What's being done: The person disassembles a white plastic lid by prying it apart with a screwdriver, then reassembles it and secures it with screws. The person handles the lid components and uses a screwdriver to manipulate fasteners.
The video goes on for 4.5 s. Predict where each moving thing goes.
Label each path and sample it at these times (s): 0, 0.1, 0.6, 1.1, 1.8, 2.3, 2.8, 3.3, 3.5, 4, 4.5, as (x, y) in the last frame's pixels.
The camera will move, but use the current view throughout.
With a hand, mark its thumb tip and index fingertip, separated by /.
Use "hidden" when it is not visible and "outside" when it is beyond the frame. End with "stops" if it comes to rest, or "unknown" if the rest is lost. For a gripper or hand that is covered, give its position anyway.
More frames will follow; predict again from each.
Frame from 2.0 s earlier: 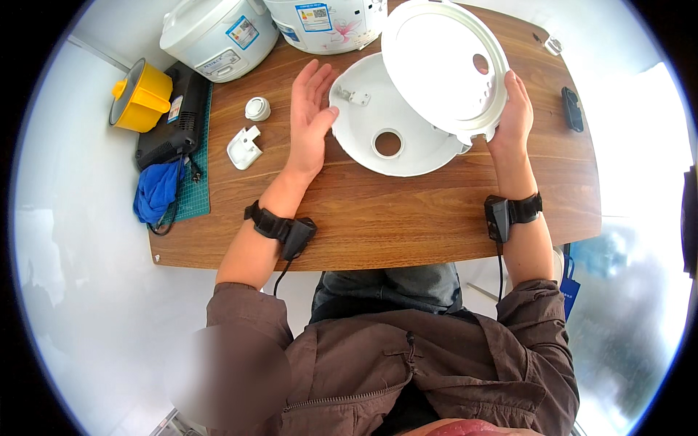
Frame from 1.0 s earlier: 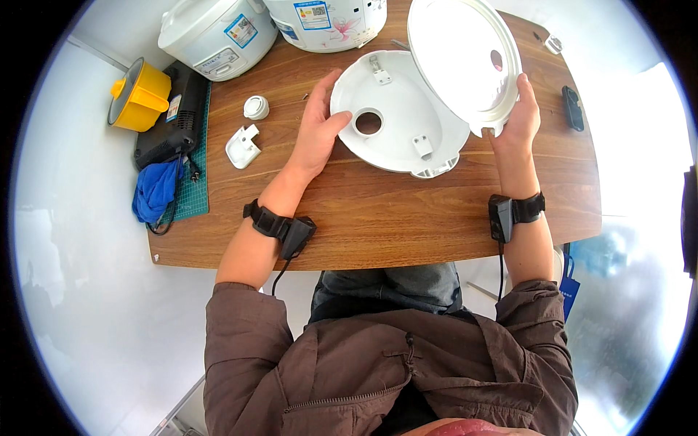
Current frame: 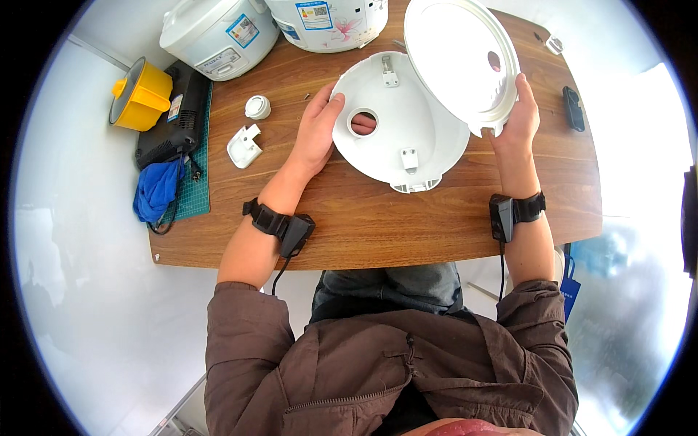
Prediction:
white plastic outer lid shell: (399, 120) (399, 120) (394, 130) (392, 136) (385, 165) (394, 180) (336, 84) (343, 68) (360, 103) (391, 181) (389, 184)
round dimpled inner lid with metal plate: (461, 60) (461, 60) (441, 75) (428, 79) (397, 95) (398, 114) (398, 117) (398, 117) (397, 116) stops
left hand: (343, 97)/(357, 87) (342, 96)/(356, 87) (341, 94)/(356, 83) (341, 93)/(357, 84) (332, 93)/(344, 82) (314, 84)/(345, 80) (319, 84)/(343, 77) (323, 83)/(345, 75) unknown
right hand: (520, 79)/(498, 64) (517, 78)/(499, 65) (510, 70)/(499, 64) (501, 74)/(492, 62) (477, 86)/(466, 58) (460, 87)/(468, 92) (457, 91)/(463, 84) (454, 87)/(457, 76) (453, 89)/(457, 76) (455, 83)/(462, 78) (460, 79)/(466, 81)

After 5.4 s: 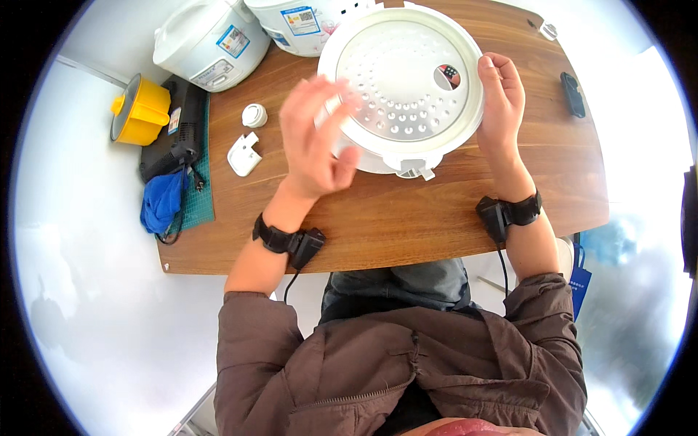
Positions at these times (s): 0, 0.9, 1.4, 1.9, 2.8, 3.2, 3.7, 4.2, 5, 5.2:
white plastic outer lid shell: (376, 162) (376, 162) (426, 130) (525, 67) (516, 71) stops
round dimpled inner lid with metal plate: (401, 83) (292, 147) (288, 192) (380, 137) (383, 140) (379, 136) (377, 138) stops
stars-and-stripes screwdriver: (448, 75) (448, 75) (448, 75) (448, 75) (424, 60) (377, 32) (292, 82) (283, 94) (287, 96) (289, 98)
left hand: (363, 143)/(353, 92) (338, 198)/(282, 156) (253, 230)/(229, 197) (319, 134)/(333, 123) (395, 197)/(397, 138) (406, 195)/(397, 136) (412, 199)/(400, 138) (409, 198)/(396, 140) (408, 199)/(395, 139) (409, 196)/(395, 146)
right hand: (485, 60)/(474, 58) (398, 159)/(392, 107) (446, 173)/(432, 159) (523, 95)/(520, 82) (442, 77)/(432, 54) outside (307, 55)/(305, 7) (294, 62)/(290, 13) (295, 63)/(289, 15) (301, 62)/(284, 26)

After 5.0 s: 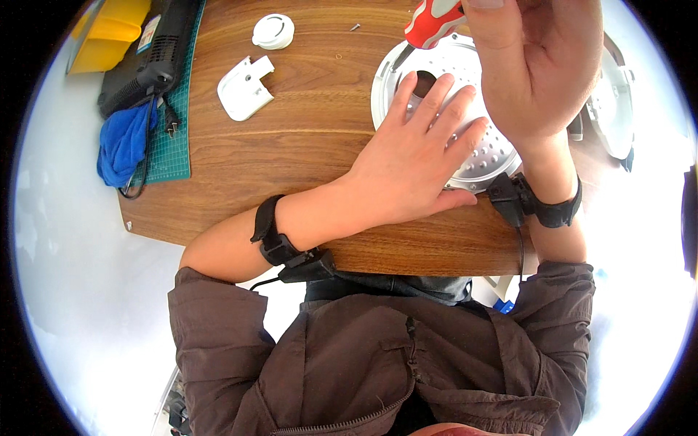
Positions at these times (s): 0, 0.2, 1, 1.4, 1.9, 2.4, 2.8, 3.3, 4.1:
round dimpled inner lid with metal plate: (447, 111) (447, 111) (463, 130) (480, 99) (469, 109) (469, 106) (472, 92) (472, 91) (476, 83)
stars-and-stripes screwdriver: (433, 20) (432, 25) (459, 35) (476, 16) (500, 59) (466, 46) (488, 79) (455, 42) (485, 61)
left hand: (466, 201)/(477, 126) (472, 202)/(477, 136) (413, 62)/(426, 42) (444, 95)/(441, 53) (438, 132)/(411, 73) (446, 135)/(418, 57) (440, 126)/(412, 73) (432, 138)/(418, 54) (440, 118)/(430, 37)

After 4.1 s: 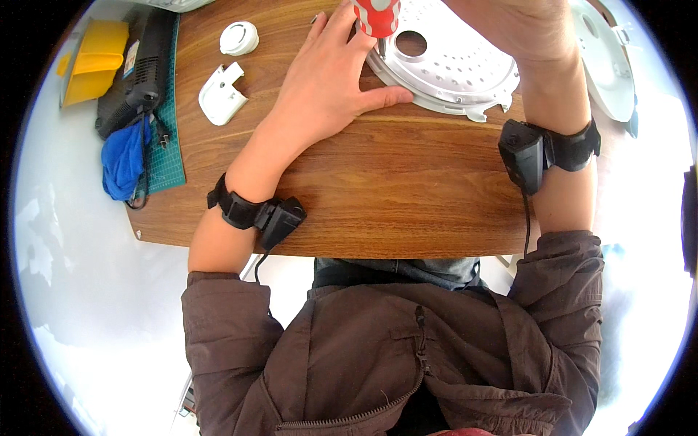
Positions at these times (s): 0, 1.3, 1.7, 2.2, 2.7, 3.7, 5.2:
stars-and-stripes screwdriver: (377, 16) (379, 16) (383, 17) (384, 15) (376, 4) outside outside
left hand: (412, 94)/(390, 14) (414, 97)/(389, 30) (410, 98)/(383, 37) (410, 95)/(383, 26) (407, 97)/(378, 37) (411, 91)/(383, 21) (379, 63)/(374, 49)

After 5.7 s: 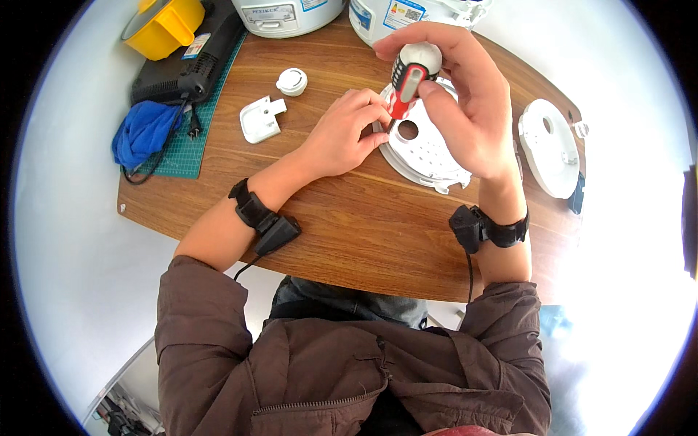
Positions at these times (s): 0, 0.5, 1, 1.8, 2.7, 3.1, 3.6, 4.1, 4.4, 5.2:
round dimpled inner lid with metal plate: (431, 135) (432, 133) (432, 133) (433, 133) (426, 126) (426, 126) (428, 128) (429, 128) (427, 127) (416, 121)
stars-and-stripes screwdriver: (409, 83) (412, 83) (499, 88) (469, 130) (458, 125) (456, 126) (462, 137) (447, 137) (447, 141) (442, 126)
small metal screw: hidden (382, 125) (374, 115) (360, 97) stops
left hand: (385, 138)/(384, 128) (387, 130)/(380, 121) (344, 98)/(344, 92) (395, 168)/(398, 152) (396, 162)/(404, 155) (398, 161)/(406, 156) (400, 162)/(407, 156) (400, 164)/(407, 157) (403, 165)/(406, 155) (400, 160)/(402, 151)
right hand: (407, 86)/(393, 39) (424, 77)/(413, 22) (509, 62)/(513, 21) (474, 119)/(473, 89) (467, 112)/(469, 84) (464, 114)/(466, 86) (466, 128)/(462, 102) (443, 85)/(468, 91) (433, 94)/(480, 100) (435, 124)/(418, 93)

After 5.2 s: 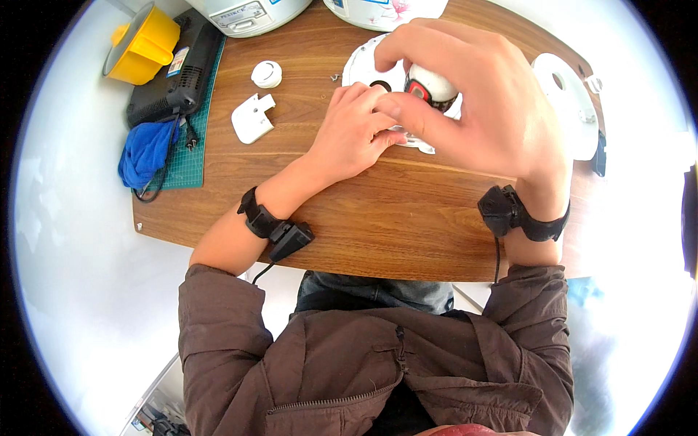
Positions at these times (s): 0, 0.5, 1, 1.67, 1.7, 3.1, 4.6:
right hand: (420, 91)/(393, 61) (417, 85)/(414, 54) (458, 96)/(399, 57) (406, 86)/(423, 46) (405, 90)/(416, 44) (434, 106)/(418, 49) (433, 90)/(393, 37)

